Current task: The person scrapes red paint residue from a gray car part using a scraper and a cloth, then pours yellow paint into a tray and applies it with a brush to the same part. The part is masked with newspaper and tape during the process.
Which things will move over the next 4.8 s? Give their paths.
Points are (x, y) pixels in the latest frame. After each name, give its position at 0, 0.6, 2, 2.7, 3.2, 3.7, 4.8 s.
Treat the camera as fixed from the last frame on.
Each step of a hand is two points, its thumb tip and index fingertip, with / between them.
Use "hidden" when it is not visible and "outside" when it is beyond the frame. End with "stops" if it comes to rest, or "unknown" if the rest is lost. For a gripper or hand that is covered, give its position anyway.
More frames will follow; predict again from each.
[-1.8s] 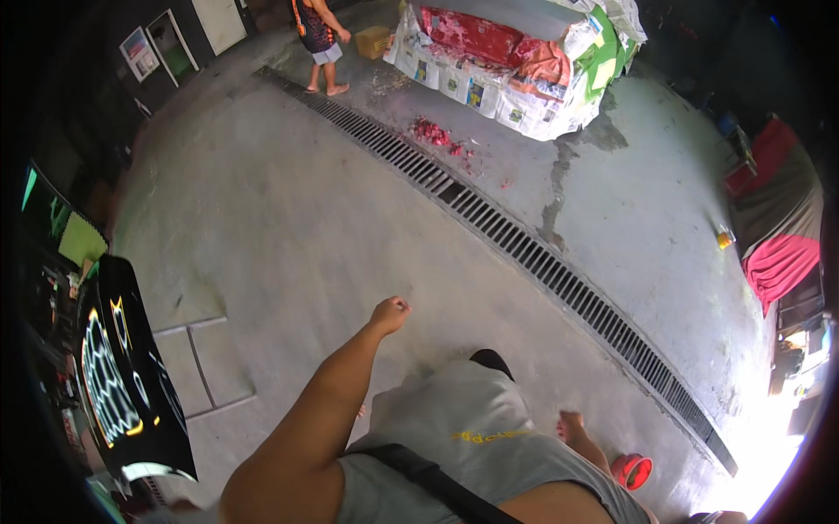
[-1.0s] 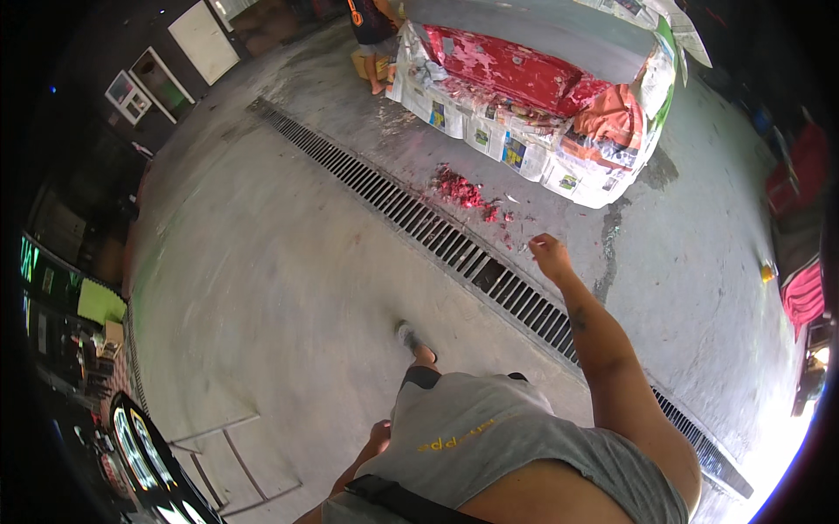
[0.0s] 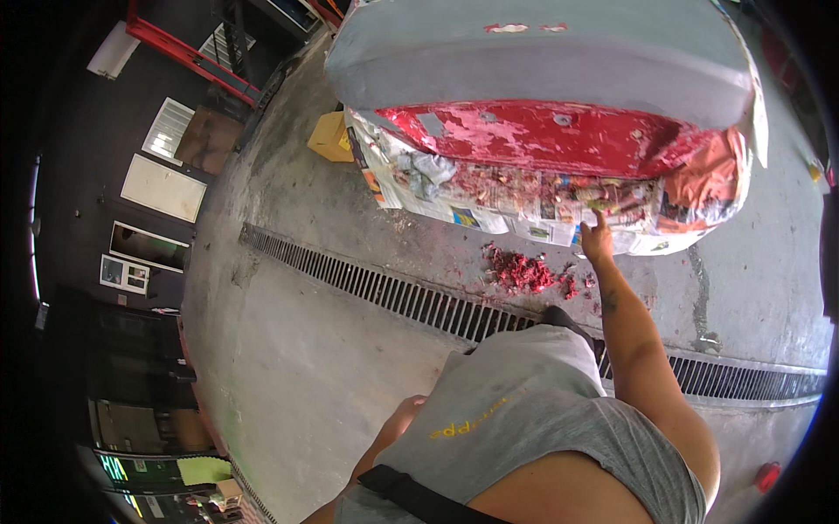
gray cloth rag: (427, 173) (427, 173) (372, 53) (403, 56) (455, 42) (450, 44) (447, 48)
paint scraper with metal blade: (606, 206) (604, 213) (423, 373) (446, 282) (467, 229) (476, 135) (472, 142)
left hand: (428, 397)/(427, 395) (423, 202)/(426, 194) (357, 63)/(361, 62) (394, 71)/(402, 49) (457, 57)/(472, 25) (454, 53)/(474, 25) (457, 56)/(477, 31)
right hand: (583, 225)/(595, 210) (610, 205)/(619, 210) (422, 374)/(422, 379) (440, 285)/(453, 288) (460, 228)/(473, 231) (464, 139)/(481, 137) (468, 137)/(486, 148)

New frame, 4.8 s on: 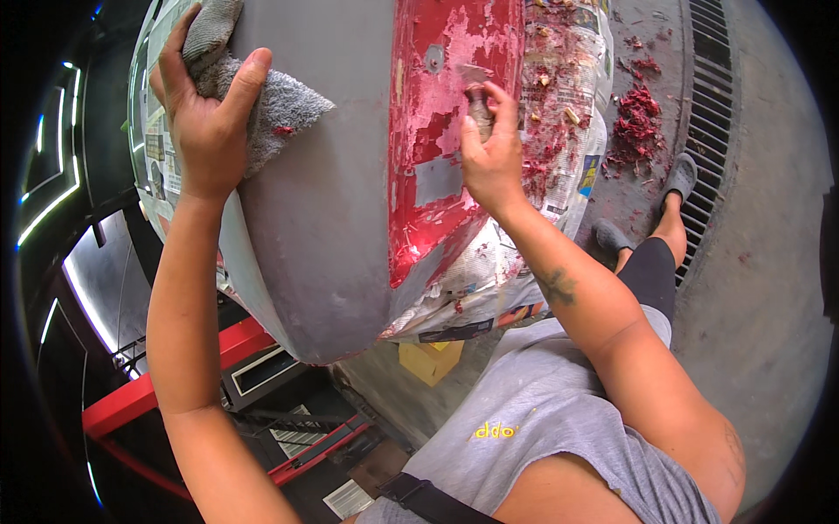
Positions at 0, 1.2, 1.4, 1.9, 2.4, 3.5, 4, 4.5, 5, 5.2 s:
gray cloth rag: (249, 89) (247, 84) (245, 82) (246, 81) (243, 81) (252, 86) (255, 88) (262, 98) (246, 72) (243, 111)
paint scraper with metal blade: (478, 100) (479, 87) (469, 81) (493, 67) (452, 95) (446, 106) (532, 77) (528, 80) (462, 30) (450, 40)
left hand: (265, 56)/(216, 10) (267, 58)/(207, 8) (265, 59)/(203, 9) (265, 61)/(201, 13) (269, 60)/(206, 9) (276, 48)/(210, 4) (282, 64)/(240, 7) (290, 52)/(212, 9) (292, 42)/(201, 14) (275, 83)/(197, 85)
right hand: (466, 116)/(489, 86) (475, 102)/(488, 80) (468, 98)/(478, 77) (493, 82)/(494, 67) (446, 109)/(454, 103) (443, 107)/(449, 101) (544, 53)/(532, 59) (533, 97)/(530, 79) (466, 26)/(470, 21) (452, 26)/(457, 28)

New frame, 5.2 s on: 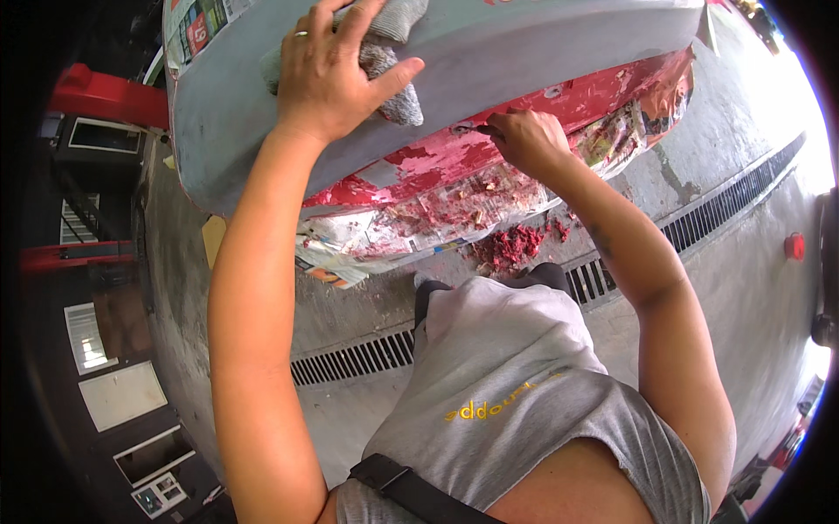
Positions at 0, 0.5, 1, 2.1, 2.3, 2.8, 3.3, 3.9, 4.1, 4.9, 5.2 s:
paint scraper with metal blade: (485, 130) (488, 132) (485, 141) (477, 133) (473, 130) (501, 168) (477, 146) (479, 142) (486, 141) (518, 141) (480, 161)
left hand: (408, 68)/outside (406, 66)/outside (395, 74)/outside (395, 71)/outside (394, 68)/outside (404, 63)/outside (418, 62)/outside (426, 55)/outside (426, 56)/outside stops
right hand: (496, 129)/(497, 129) (496, 138)/(484, 128) (496, 147)/(494, 137) (492, 139)/(494, 134) (490, 136)/(491, 137) (505, 183)/(506, 172) (481, 159)/(480, 144) (479, 148)/(483, 135) (484, 148)/(489, 137) (509, 156)/(523, 145) (481, 175)/(487, 160)

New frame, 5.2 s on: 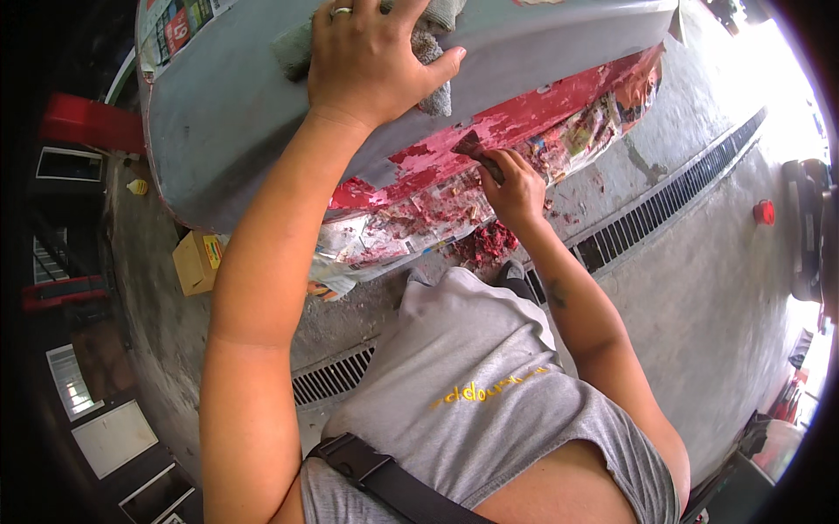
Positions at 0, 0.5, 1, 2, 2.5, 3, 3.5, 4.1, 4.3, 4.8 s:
gray cloth rag: (404, 42) (401, 42) (401, 43) (400, 44) (412, 37) (411, 37) (409, 32) (410, 31) (403, 24) (317, 318)
paint scraper with metal blade: (481, 156) (469, 141) (489, 141) (481, 135) (500, 145) (468, 136) (469, 160) (566, 141) (542, 211) (490, 280)
left hand: (451, 54)/outside (452, 51)/outside (452, 51)/outside (454, 53)/outside (447, 53)/outside (420, 53)/outside (420, 55)/outside (420, 59)/outside (442, 46)/outside (339, 333)/(310, 310)
right hand: (483, 169)/(488, 154) (471, 152)/(476, 138) (485, 148)/(492, 139) (485, 139)/(490, 131) (513, 148)/(507, 149) (467, 150)/(462, 148) (468, 171)/(466, 170) (558, 143)/(562, 133) (534, 211)/(540, 200) (495, 293)/(495, 279)

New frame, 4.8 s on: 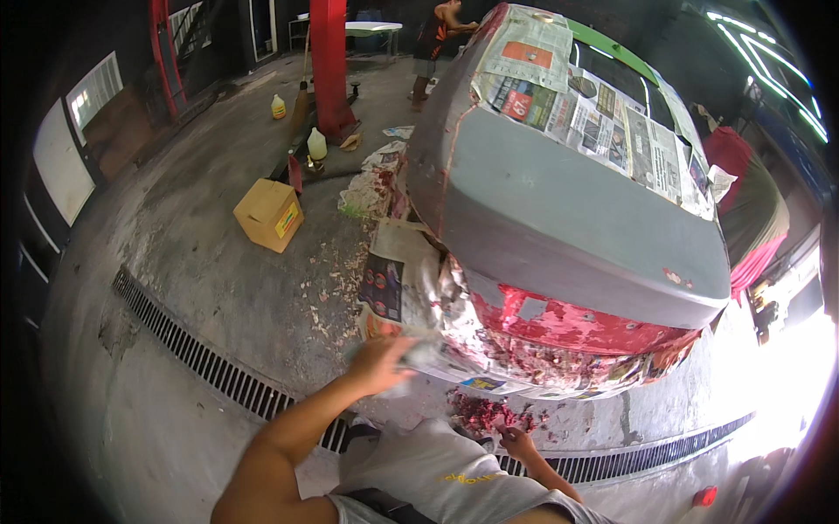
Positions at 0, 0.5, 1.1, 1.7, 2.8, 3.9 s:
gray cloth rag: (409, 351) (265, 469) (213, 404) (230, 279) (325, 186) (520, 83)
paint scraper with metal blade: (503, 430) (375, 364) (274, 283) (310, 236) (554, 165) (566, 200)
left hand: (411, 375)/(414, 342) (246, 454)/(245, 458) (201, 389)/(198, 396) (212, 250)/(218, 263) (323, 158)/(343, 167) (525, 73)/(519, 52)
right hand: (501, 440)/(504, 432) (379, 381)/(389, 366) (275, 285)/(287, 295) (313, 237)/(306, 248) (547, 178)/(560, 185) (347, 439)/(354, 446)

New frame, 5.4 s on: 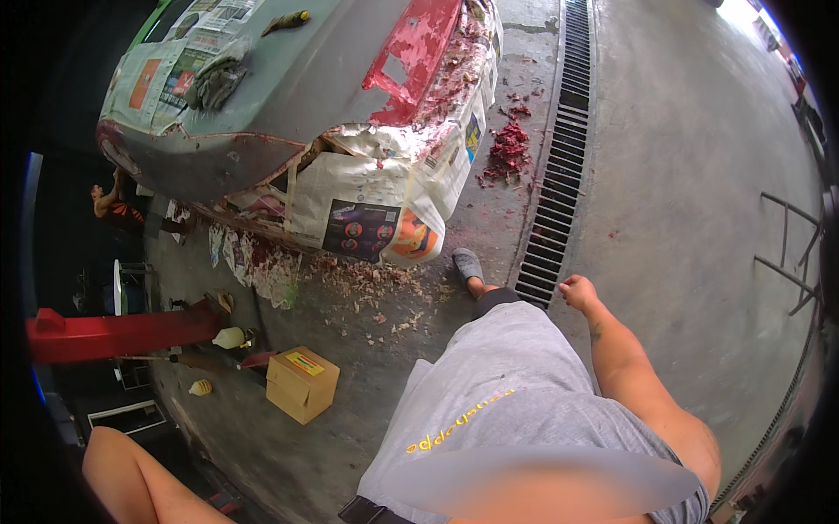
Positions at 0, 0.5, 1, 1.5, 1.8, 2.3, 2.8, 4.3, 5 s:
gray cloth rag: (216, 81) (216, 81) (216, 81) (223, 92) (218, 100) (256, 57) (249, 66) (253, 55) (253, 52)
paint scraper with metal blade: (287, 21) (287, 21) (287, 21) (274, 26) outside (512, 15) (468, 3) (470, 23) (489, 10)
right hand: (558, 286)/(563, 288) (583, 287)/(587, 289) (568, 125)/(569, 117) (285, 44)/(283, 37) outside (515, 18)/(513, 12) (468, 6)/outside (465, 24)/(468, 20) (486, 15)/(487, 12)

